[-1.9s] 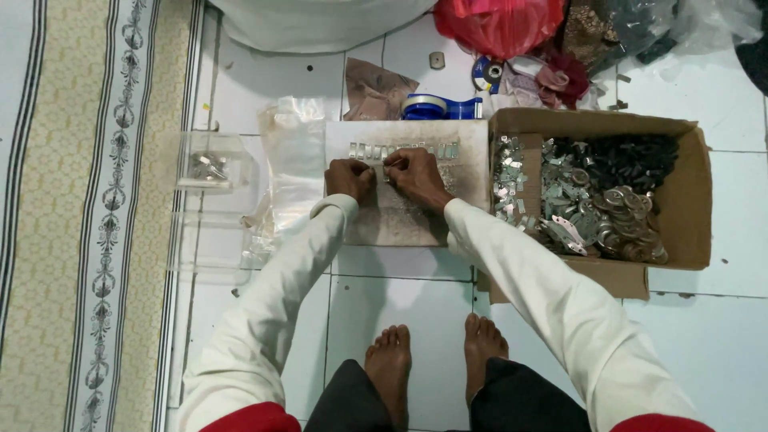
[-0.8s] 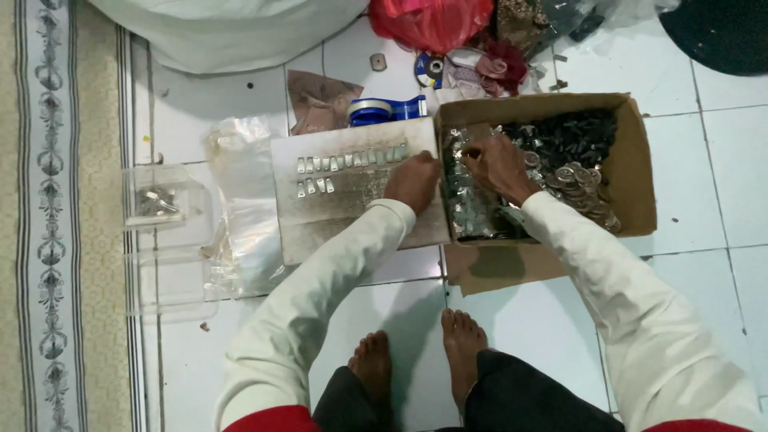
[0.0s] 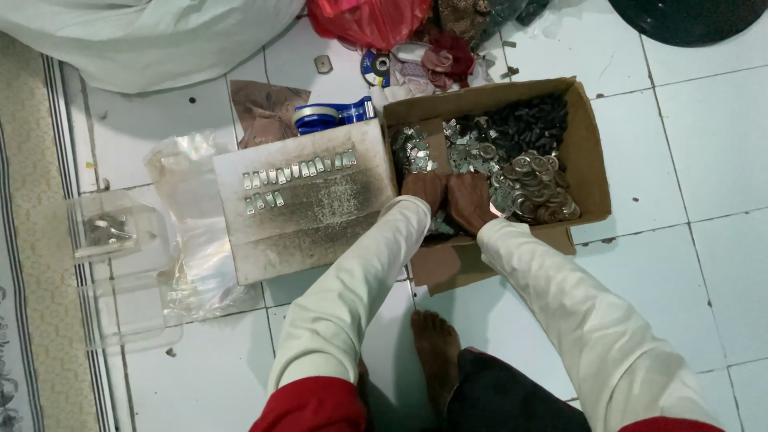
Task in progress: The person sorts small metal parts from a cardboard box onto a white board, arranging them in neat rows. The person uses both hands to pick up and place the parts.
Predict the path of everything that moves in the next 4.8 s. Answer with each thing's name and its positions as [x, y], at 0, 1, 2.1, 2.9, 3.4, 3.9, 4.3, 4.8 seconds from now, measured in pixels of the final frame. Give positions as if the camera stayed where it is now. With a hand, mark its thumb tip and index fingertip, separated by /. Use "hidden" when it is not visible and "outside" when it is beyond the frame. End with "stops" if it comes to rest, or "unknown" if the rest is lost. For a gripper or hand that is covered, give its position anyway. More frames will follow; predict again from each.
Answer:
small silver metal tab: hidden [418, 157] [293, 190] [288, 193] stops
small silver metal tab: hidden [455, 166] [300, 188] [297, 193] stops
left hand: [434, 185]/[432, 196] [430, 182]/[426, 179] [295, 188]/[298, 184] [292, 185]/[292, 179] [422, 198]/[422, 199] [429, 198]/[428, 204] [426, 201]/[424, 204] [440, 175]/[443, 172]
right hand: [457, 192]/[455, 197] [456, 168]/[448, 162] [300, 191]/[292, 183] [339, 157]/[329, 150] [441, 194]/[443, 191] [442, 193]/[446, 198] [450, 205]/[451, 196] [445, 183]/[447, 179]

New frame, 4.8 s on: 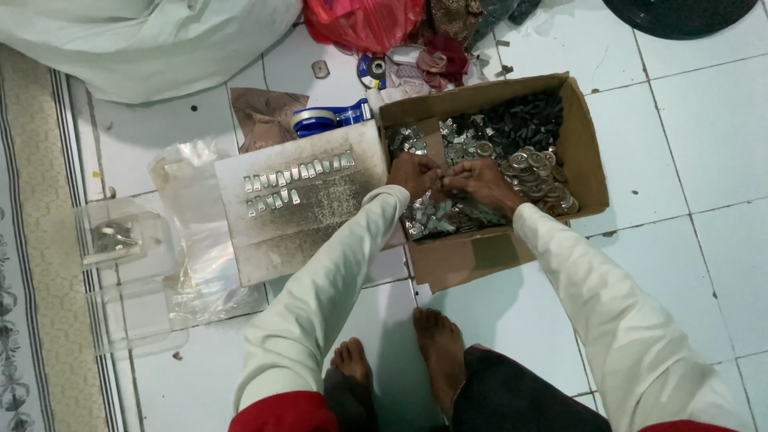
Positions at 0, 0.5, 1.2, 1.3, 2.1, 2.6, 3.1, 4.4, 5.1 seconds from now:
small silver metal tab: hidden hidden [409, 168] [402, 169] [306, 199] hidden hidden [304, 193] [304, 193]
small silver metal tab: [443, 175] [437, 169] [416, 160] [411, 160] [331, 191] [306, 186] hidden [311, 192] [311, 192]
left hand: [439, 173]/[441, 170] [437, 177]/[434, 164] [413, 168]/[416, 162] [406, 167]/[411, 163] [308, 207]/[303, 202] [308, 196]/[303, 193] [309, 191]/[307, 191] [425, 190]/[426, 188] [433, 171]/[435, 167]
right hand: [443, 180]/[445, 175] [437, 172]/[441, 162] [422, 166]/[420, 152] [414, 170]/[414, 149] [336, 199]/[328, 188] [311, 185]/[305, 178] [328, 168]/[324, 158] [438, 202]/[438, 195] [447, 173]/[446, 165]

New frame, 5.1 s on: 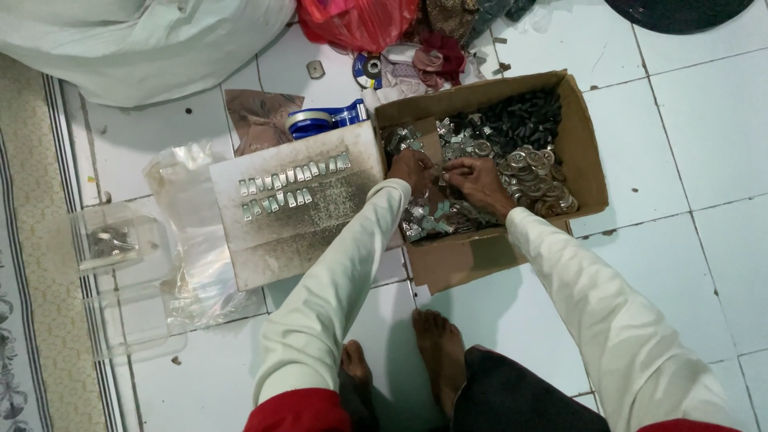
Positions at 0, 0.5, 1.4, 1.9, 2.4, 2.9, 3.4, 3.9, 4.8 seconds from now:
small silver metal tab: hidden hidden hidden [422, 152] [344, 186] [316, 196] stops
small silver metal tab: [444, 175] [439, 177] hidden hidden [397, 164] [330, 178] [325, 182] [326, 185] [328, 189]
left hand: [431, 172]/[432, 167] [427, 164]/[428, 163] [420, 156]/[422, 152] [423, 154]/[424, 152] [349, 187]/[343, 182] [327, 197]/[323, 195] [329, 195]/[326, 195] [366, 179]/[364, 181] [422, 189]/[423, 189]
right hand: [445, 174]/[443, 166] [442, 178]/[445, 167] [438, 207]/[444, 197] [439, 192]/[429, 185] [398, 166]/[396, 158] [333, 183]/[324, 177] [324, 184]/[323, 177] [398, 141]/[400, 137] [432, 195]/[440, 201]

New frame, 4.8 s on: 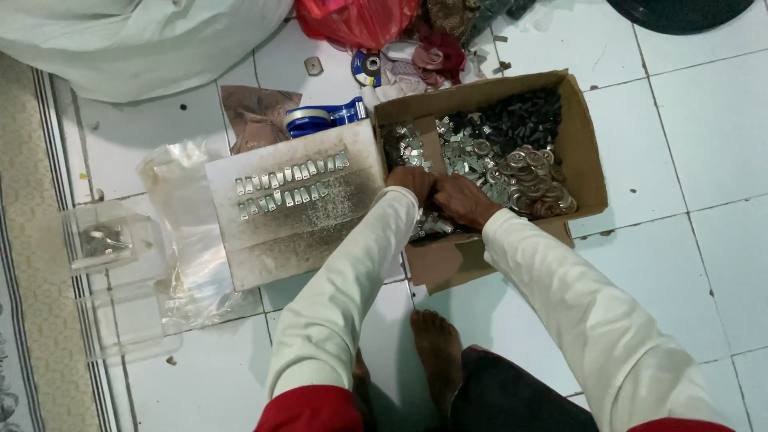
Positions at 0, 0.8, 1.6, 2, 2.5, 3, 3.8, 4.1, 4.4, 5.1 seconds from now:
small silver metal tab: hidden hidden hidden hidden hidden hidden [351, 170] [341, 172] stops
left hand: [418, 188]/[419, 188] [420, 168]/[416, 164] [416, 155]/[415, 154] [415, 154]/[416, 144] [412, 152]/[416, 144] [410, 149]/[413, 143] [322, 172]/[323, 169] [325, 175]/[329, 173] [329, 174]/[333, 175] [362, 161]/[366, 155]
right hand: [428, 194]/[436, 200] [445, 190]/[435, 182] [431, 196]/[424, 188] [429, 185]/[419, 172] [434, 187]/[426, 178] [437, 184]/[428, 174] [353, 179]/[348, 167] [341, 179]/[334, 169] [338, 173]/[331, 165] [406, 149]/[401, 142]

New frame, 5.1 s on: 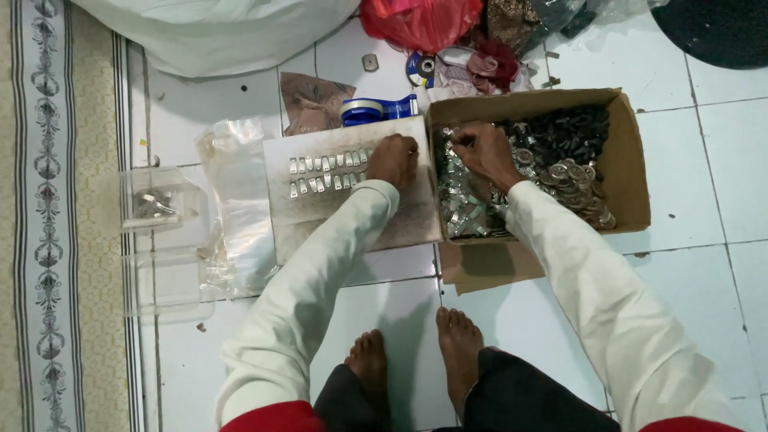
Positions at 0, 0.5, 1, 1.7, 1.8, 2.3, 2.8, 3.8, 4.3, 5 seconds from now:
small silver metal tab: hidden hidden hidden [465, 157] [467, 157] hidden hidden [392, 157] [393, 163] [394, 167]
small silver metal tab: hidden hidden hidden hidden hidden hidden hidden [414, 154] [402, 160] [401, 166]
left hand: [412, 155]/[415, 150] [463, 183]/[462, 192] [465, 171]/[462, 167] [469, 165]/[471, 153] [474, 171]/[472, 155] [458, 179]/[463, 171] [461, 170]/[466, 166] [392, 161]/[393, 158] [394, 162]/[393, 160] [394, 177]/[395, 164]
right hand: [456, 148]/[451, 141] [486, 186]/[488, 195] [488, 174]/[483, 163] [489, 161]/[492, 156] [486, 162]/[490, 150] [482, 196]/[480, 187] [487, 178]/[488, 187] [412, 166]/[404, 154] [403, 165]/[399, 154] [406, 168]/[400, 160]

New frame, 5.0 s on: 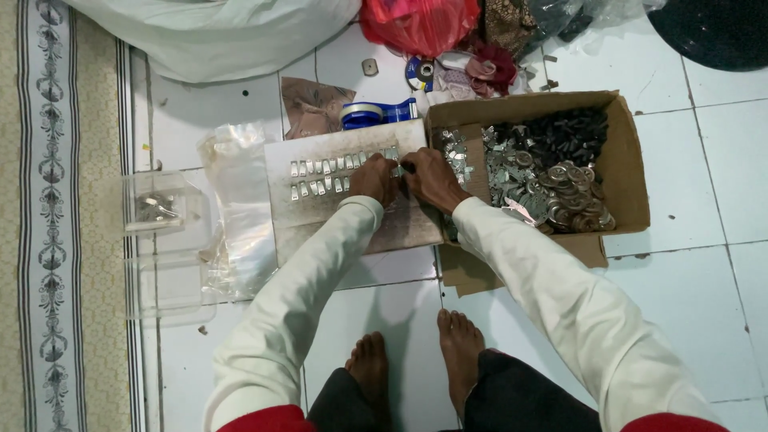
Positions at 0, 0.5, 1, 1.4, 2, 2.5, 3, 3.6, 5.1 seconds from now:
small silver metal tab: hidden hidden hidden hidden hidden hidden hidden [469, 169] [302, 218]
small silver metal tab: hidden hidden hidden hidden hidden hidden [489, 177] [489, 174] [304, 209]
left hand: [393, 182]/[395, 169] [439, 185]/[442, 180] [459, 195]/[456, 203] [460, 190]/[458, 200] [466, 193]/[461, 202] [464, 185]/[460, 186] [466, 169]/[463, 175] [466, 172]/[467, 161] [306, 219]/[301, 214]
right hand: [406, 172]/[400, 165] [472, 175]/[470, 170] [481, 199]/[487, 201] [485, 198]/[487, 208] [488, 204]/[488, 204] [488, 202]/[486, 195] [485, 179]/[488, 173] [483, 176]/[490, 171] [306, 209]/[302, 199]

